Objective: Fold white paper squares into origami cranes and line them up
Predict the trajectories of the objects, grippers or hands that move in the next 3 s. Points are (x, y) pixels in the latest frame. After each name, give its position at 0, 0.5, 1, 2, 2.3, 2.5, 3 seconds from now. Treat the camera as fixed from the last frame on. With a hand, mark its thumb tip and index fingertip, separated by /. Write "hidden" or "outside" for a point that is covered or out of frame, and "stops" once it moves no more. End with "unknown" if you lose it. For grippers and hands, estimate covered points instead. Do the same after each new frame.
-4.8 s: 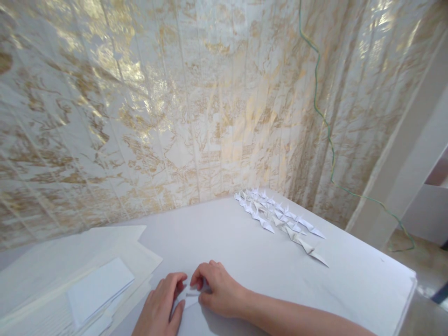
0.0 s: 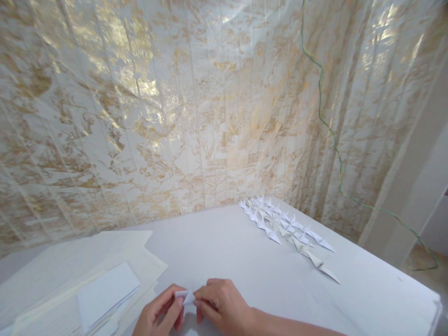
partly folded white origami paper: (186, 298) (195, 313) (191, 308) (197, 311) stops
right hand: (197, 306)/(198, 324) (187, 327)/(192, 308) (201, 299)/(199, 295) (198, 324)/(199, 307) (201, 303)/(197, 305) (200, 303)/(197, 304) (207, 296)/(201, 297)

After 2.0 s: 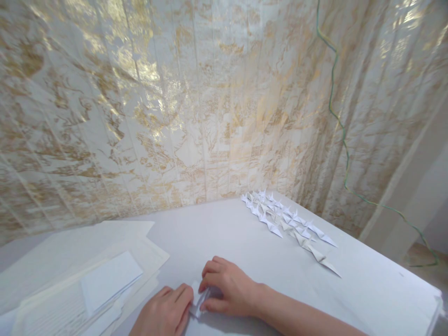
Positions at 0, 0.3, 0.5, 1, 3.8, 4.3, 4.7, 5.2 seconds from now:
partly folded white origami paper: (198, 300) (198, 301) (197, 302) (199, 301) (198, 288) (200, 286) (198, 290) (202, 286)
right hand: (200, 312)/(200, 295) (202, 292)/(199, 293) (201, 292)/(199, 293) (209, 285)/(202, 286) (204, 286)/(192, 288) (204, 267)/(198, 263) (205, 267)/(199, 262) (205, 258)/(207, 253)

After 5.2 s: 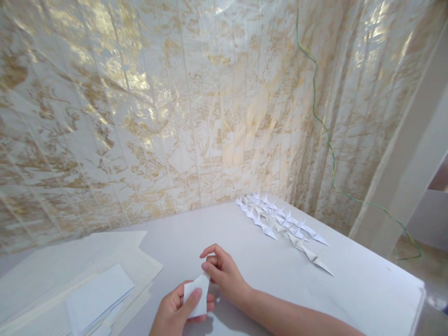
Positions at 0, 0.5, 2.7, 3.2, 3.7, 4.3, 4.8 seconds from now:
partly folded white origami paper: (197, 296) (195, 299) (208, 328) (208, 321) (209, 321) (196, 293) (188, 293)
left hand: (204, 284)/(207, 286) (201, 288)/(204, 290) outside/(216, 321) unknown
right hand: (200, 266)/(202, 261) (197, 280)/(203, 279) (211, 304)/(203, 310) (219, 331)/(204, 312) (214, 332)/(212, 314) (207, 296)/(191, 276) (202, 302)/(192, 293)

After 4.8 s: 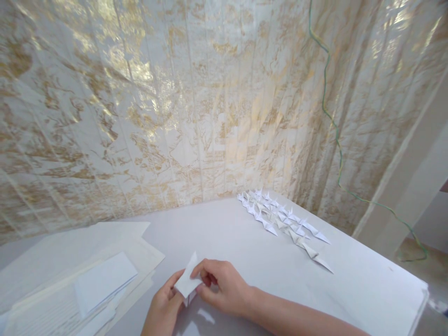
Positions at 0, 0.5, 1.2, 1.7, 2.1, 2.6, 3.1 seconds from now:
partly folded white origami paper: (188, 282) (186, 282) (195, 289) (198, 287) (191, 290) (193, 290) (197, 291)
left hand: (195, 282)/(194, 271) (197, 284)/(199, 277) (201, 282)/(210, 299) unknown
right hand: (201, 291)/(191, 282) (201, 294)/(188, 274) (193, 293)/(194, 277) (195, 277)/(205, 282) (194, 290)/(189, 274) (196, 286)/(189, 285) (202, 287)/(189, 295)

